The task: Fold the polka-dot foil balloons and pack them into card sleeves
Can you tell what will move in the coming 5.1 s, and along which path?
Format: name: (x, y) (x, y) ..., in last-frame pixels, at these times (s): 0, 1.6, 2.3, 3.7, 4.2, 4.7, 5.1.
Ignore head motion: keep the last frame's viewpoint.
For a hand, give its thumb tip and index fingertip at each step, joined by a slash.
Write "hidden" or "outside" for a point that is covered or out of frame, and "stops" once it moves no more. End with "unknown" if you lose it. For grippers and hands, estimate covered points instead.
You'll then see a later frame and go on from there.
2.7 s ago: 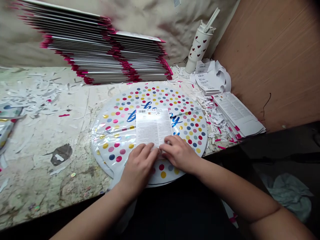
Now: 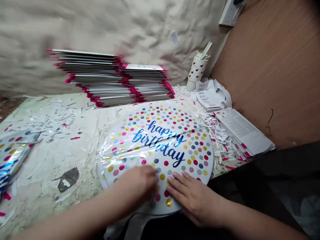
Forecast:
polka-dot foil balloon: (156, 152) (157, 150) (159, 151) (153, 126) (152, 128) (143, 129) (136, 128)
left hand: (158, 199)/(162, 188) (132, 237)/(132, 224) (102, 174)/(92, 144) (143, 160)/(139, 143) (165, 156)/(156, 137) (157, 165)/(155, 147) (98, 160)/(100, 148)
right hand: (182, 210)/(167, 189) (177, 161)/(177, 168) (180, 181)/(175, 182) (161, 150)/(160, 132) (188, 132)/(194, 121) (115, 160)/(99, 146) (123, 157)/(120, 148)

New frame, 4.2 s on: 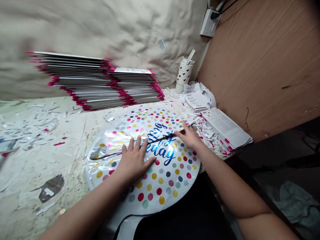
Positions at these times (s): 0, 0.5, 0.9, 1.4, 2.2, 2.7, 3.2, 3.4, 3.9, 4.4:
polka-dot foil balloon: (142, 130) (133, 131) (125, 131) (154, 92) (154, 167) (150, 157) (147, 156) (149, 155) (172, 176) (169, 157)
left hand: (156, 156)/(147, 138) (148, 166)/(146, 148) (86, 165)/(88, 153) (120, 170)/(116, 151) (167, 155)/(174, 143) (129, 154)/(133, 143) (159, 189)/(159, 165) (160, 188)/(159, 164) (159, 183)/(171, 171) (157, 171)/(157, 176)
right hand: (177, 131)/(182, 121) (104, 164)/(87, 151) (113, 160)/(110, 151) (165, 90)/(163, 94) (175, 174)/(166, 174) (173, 139)/(179, 147) (169, 155)/(164, 143) (175, 156)/(170, 154) (184, 173)/(183, 150) (178, 161)/(177, 162)

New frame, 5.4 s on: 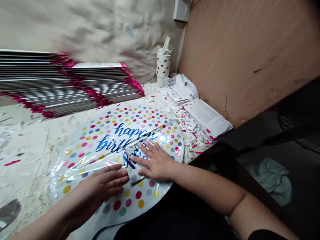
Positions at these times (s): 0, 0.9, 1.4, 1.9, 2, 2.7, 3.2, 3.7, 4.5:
polka-dot foil balloon: (139, 160) (136, 190) (133, 219) (169, 140) (170, 138) (167, 147) (166, 148) (163, 148) (153, 145)
white printed card sleeve: (207, 117) (205, 111) (124, 169) (137, 174) (139, 179) (137, 188) (136, 191) (134, 192) (136, 195)
right hand: (137, 175)/(131, 158) (201, 115)/(201, 113) (140, 212)/(121, 185) (173, 140)/(173, 137) (173, 139)/(173, 135) (170, 151)/(169, 149) (162, 146)/(161, 139) (160, 149)/(157, 143) (150, 140)/(154, 136)

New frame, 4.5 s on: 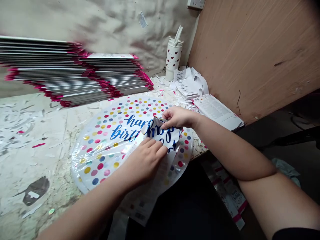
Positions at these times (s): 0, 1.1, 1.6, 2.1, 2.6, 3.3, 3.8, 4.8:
polka-dot foil balloon: (164, 135) (149, 146) (141, 145) (130, 145) hidden hidden hidden hidden
white printed card sleeve: (150, 180) (151, 182) (129, 171) (131, 134) (145, 160) (149, 173) (128, 161) (127, 148)
left hand: (159, 154)/(162, 157) (160, 163)/(163, 163) (145, 152)/(149, 148) (129, 160)/(105, 129) (127, 154)/(133, 153) (134, 166)/(134, 191) (118, 168)/(117, 184) (134, 174)/(134, 170)
right hand: (160, 131)/(165, 127) (152, 143)/(152, 143) (149, 141)/(134, 129) (142, 157)/(139, 137) (148, 119)/(151, 131) (138, 155)/(136, 158) (183, 159)/(191, 158) (147, 163)/(149, 160)

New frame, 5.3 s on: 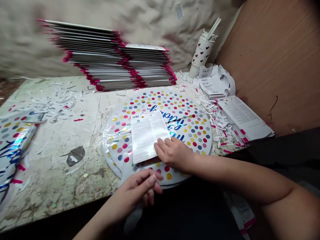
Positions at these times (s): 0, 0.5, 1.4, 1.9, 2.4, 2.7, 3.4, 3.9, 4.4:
white printed card sleeve: (149, 137) (156, 137) (159, 100) (83, 16) (98, 26) stops
polka-dot foil balloon: (170, 130) (170, 130) (170, 130) (170, 130) (170, 130) (156, 134) (156, 133) (154, 131) (151, 129)
left hand: (154, 172)/(160, 175) (148, 152)/(149, 148) (144, 122)/(136, 93) (90, 15)/(91, 15) (156, 173)/(160, 164) (150, 190)/(163, 180) (117, 168)/(134, 157) (128, 170)/(143, 165) (120, 158)/(134, 151)
right hand: (161, 152)/(154, 145) (165, 160)/(158, 153) (179, 112)/(173, 111) (187, 119)/(183, 114) (179, 182)/(170, 170) (191, 171)/(194, 172) (183, 178)/(168, 168) (177, 164)/(169, 136) (204, 145)/(194, 131)

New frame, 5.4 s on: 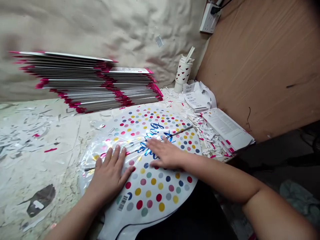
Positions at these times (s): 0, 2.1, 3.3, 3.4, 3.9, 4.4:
polka-dot foil balloon: (140, 132) (138, 178) (149, 179) (148, 177) (147, 178) (145, 177)
right hand: (151, 160)/(148, 141) (158, 191)/(153, 193) (174, 173)/(175, 159) (172, 171)/(169, 154) (177, 173)/(178, 178) (167, 152)/(170, 159)

